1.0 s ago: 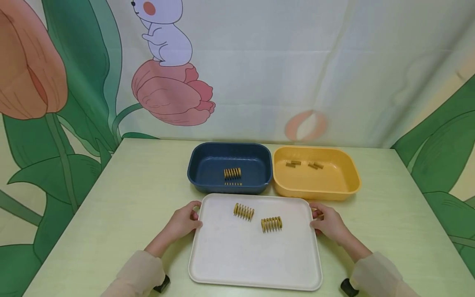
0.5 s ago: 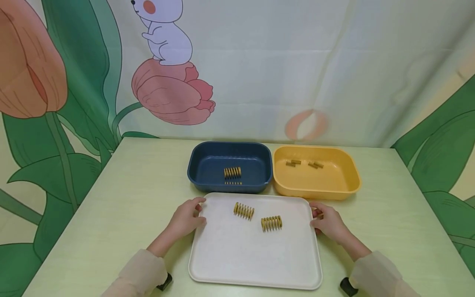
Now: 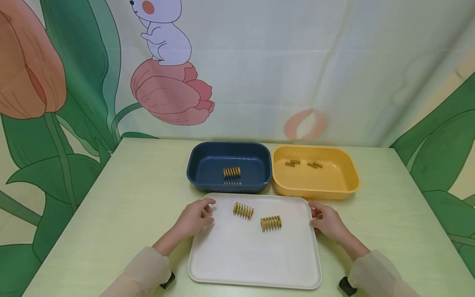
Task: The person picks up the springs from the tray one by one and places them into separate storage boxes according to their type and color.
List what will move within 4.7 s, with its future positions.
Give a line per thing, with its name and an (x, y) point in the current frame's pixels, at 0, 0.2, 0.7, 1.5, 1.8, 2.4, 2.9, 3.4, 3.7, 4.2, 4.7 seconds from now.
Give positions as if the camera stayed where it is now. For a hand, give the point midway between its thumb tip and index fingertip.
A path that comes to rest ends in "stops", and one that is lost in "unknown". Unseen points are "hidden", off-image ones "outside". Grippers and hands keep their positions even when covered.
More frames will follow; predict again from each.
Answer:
left hand: (211, 204) (214, 205) (222, 207) (228, 205) (231, 201) (233, 200) stops

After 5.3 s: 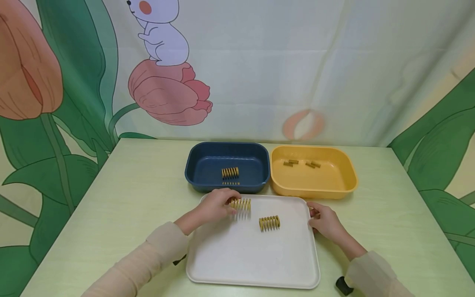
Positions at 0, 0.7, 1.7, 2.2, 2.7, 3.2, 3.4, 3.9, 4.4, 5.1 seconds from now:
large gold coil spring: (240, 204) (238, 197) (234, 184) (233, 178) (232, 174) (231, 172) (231, 171) (231, 171) (230, 173) (229, 175)
left hand: (233, 199) (231, 192) (228, 181) (227, 176) (227, 173) stops

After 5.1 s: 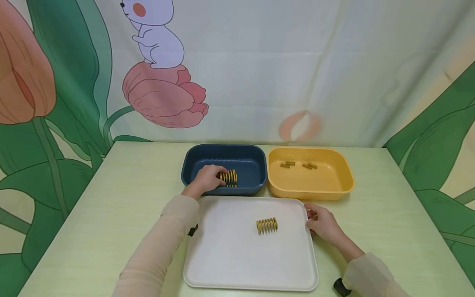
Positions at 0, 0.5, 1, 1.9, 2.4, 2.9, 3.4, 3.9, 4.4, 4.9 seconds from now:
left hand: (223, 175) (222, 174) (218, 174) (217, 171) (216, 170) (216, 170) (219, 172) (221, 175) (226, 180) (231, 183)

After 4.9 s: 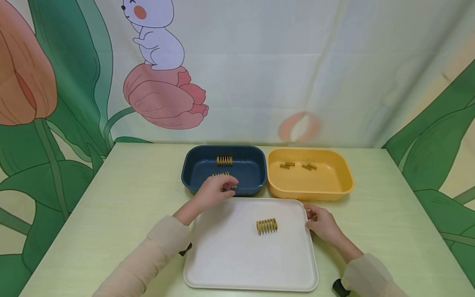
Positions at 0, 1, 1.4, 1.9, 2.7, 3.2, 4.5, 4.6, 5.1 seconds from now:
left hand: (231, 184) (241, 196) (244, 202) (247, 208) (251, 215) (256, 218) (257, 217) (257, 216) (255, 212)

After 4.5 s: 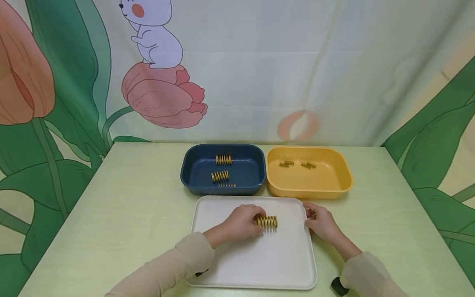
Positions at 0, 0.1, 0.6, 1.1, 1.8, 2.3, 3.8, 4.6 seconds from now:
large gold coil spring: (267, 222) (266, 221) (265, 217) (263, 210) (260, 197) (256, 189) (244, 175) (243, 174)
left hand: (256, 216) (256, 215) (255, 211) (253, 205) (251, 194) (247, 188) (238, 175) (236, 173)

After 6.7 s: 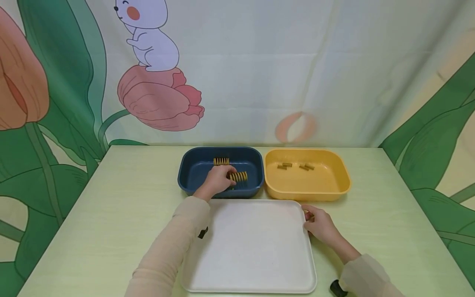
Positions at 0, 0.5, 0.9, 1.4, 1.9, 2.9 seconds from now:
large gold coil spring: (237, 177) (238, 177) (240, 178) (242, 180) (242, 180) (243, 187)

